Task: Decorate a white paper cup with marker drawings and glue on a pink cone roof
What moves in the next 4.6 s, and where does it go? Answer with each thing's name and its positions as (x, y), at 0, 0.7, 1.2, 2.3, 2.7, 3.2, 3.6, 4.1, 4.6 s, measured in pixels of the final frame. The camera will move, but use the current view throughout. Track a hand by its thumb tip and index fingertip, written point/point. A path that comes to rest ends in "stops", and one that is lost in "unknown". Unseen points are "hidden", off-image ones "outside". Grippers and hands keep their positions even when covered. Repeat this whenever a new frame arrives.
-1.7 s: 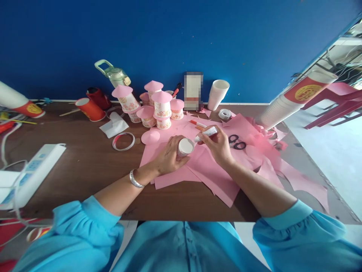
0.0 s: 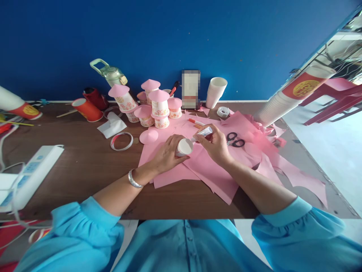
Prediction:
short decorated white paper cup: (184, 148) (183, 147) (182, 146) (182, 144) stops
left hand: (190, 158)/(186, 141) (188, 155)/(183, 138) (190, 157)/(184, 139) (185, 152)/(182, 138) (186, 153)/(181, 138) (187, 153)/(181, 137) (181, 150)/(181, 133) (185, 150)/(178, 135) (186, 151)/(179, 136)

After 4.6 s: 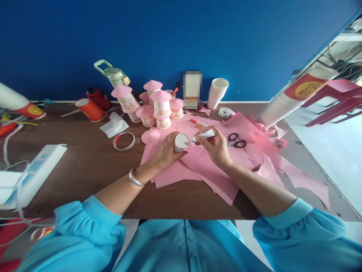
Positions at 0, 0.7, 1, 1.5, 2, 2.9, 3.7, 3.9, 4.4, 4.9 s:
white glue tube: (205, 135) (202, 138) (204, 135) (200, 144) (195, 150) (191, 155) (196, 149) (191, 154) stops
left hand: (187, 152)/(181, 136) (185, 151)/(180, 136) (184, 150)/(183, 136) (178, 144)/(178, 134) (177, 146)/(179, 136) (178, 147)/(179, 137) (182, 147)/(179, 137) (179, 145)/(178, 136) (180, 145)/(177, 137) (181, 149)/(180, 138)
right hand: (195, 136)/(200, 135) (194, 139)/(198, 136) (194, 135)/(200, 134) (192, 145)/(197, 143) (186, 153)/(188, 148) (184, 157)/(185, 153) (187, 152)/(189, 147) (183, 156)/(185, 152) (185, 153)/(188, 149) (185, 154)/(187, 150)

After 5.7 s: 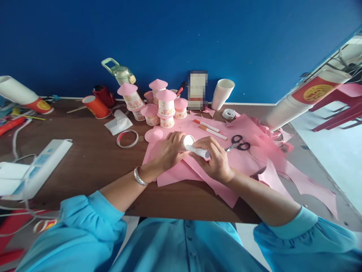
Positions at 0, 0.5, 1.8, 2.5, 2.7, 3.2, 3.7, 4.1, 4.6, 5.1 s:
white glue tube: (199, 152) (197, 156) (201, 151) (208, 140) (210, 139) (199, 150) (204, 141) (200, 148) (207, 144) (209, 127)
short decorated white paper cup: (188, 142) (189, 142) (189, 149) (192, 150) (189, 147) (186, 142) (191, 149) (190, 147) (185, 142) (191, 148)
left hand: (186, 149)/(185, 140) (184, 147)/(186, 140) (185, 154)/(191, 145) (186, 154)/(191, 144) (187, 151)/(188, 141) (186, 148)/(185, 139) (189, 151)/(190, 143) (188, 151)/(190, 144) (190, 150)/(185, 137) (197, 161)/(191, 140)
right hand: (189, 154)/(191, 150) (188, 157)/(189, 153) (193, 153)/(193, 148) (200, 140)/(203, 140) (201, 140)/(205, 140) (191, 151)/(196, 148) (198, 141)/(201, 140) (191, 150)/(195, 147) (200, 144)/(202, 144) (212, 126)/(211, 125)

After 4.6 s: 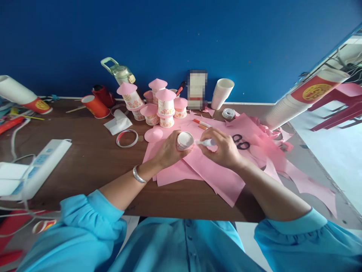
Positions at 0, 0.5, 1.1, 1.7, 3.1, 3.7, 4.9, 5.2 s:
white glue tube: (206, 143) (211, 126) (216, 124) (215, 110) (214, 119) (219, 118) (200, 130) (200, 133)
short decorated white paper cup: (184, 141) (191, 147) (189, 152) stops
small clear glue cap: hidden hidden (198, 142) (198, 142) (198, 142) hidden (190, 130) hidden
left hand: (190, 149)/(185, 136) (197, 161)/(191, 140) (186, 134)/(182, 123) (204, 110)/(199, 107) (203, 117)/(198, 120) (198, 140)/(199, 136) (195, 133)/(197, 125) (183, 132)/(189, 130)
right hand: (199, 144)/(201, 143) (212, 125)/(210, 125) (216, 118)/(210, 128) (220, 119)/(212, 123) (210, 126)/(212, 123) (216, 122)/(213, 123) (203, 131)/(201, 131) (210, 135)/(204, 131)

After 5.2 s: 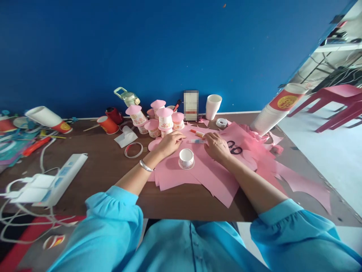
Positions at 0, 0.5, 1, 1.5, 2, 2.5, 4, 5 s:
pink paper cone roof: (154, 145) (158, 145) (156, 144) (157, 144) (152, 146) (171, 140) (186, 151) (186, 151)
left hand: (181, 141)/(186, 139) (159, 152)/(160, 138) (153, 148)/(157, 141) (156, 154)/(157, 141) (152, 154)/(148, 143) (171, 149)/(167, 135) (182, 148)/(180, 145) (182, 149)/(181, 147)
right hand: (206, 143)/(200, 139) (204, 140)/(200, 136) (204, 139)/(200, 136) (204, 140)/(200, 137) (204, 140)/(200, 137) (194, 142)/(194, 142) (193, 148)/(198, 157) (193, 149)/(198, 158)

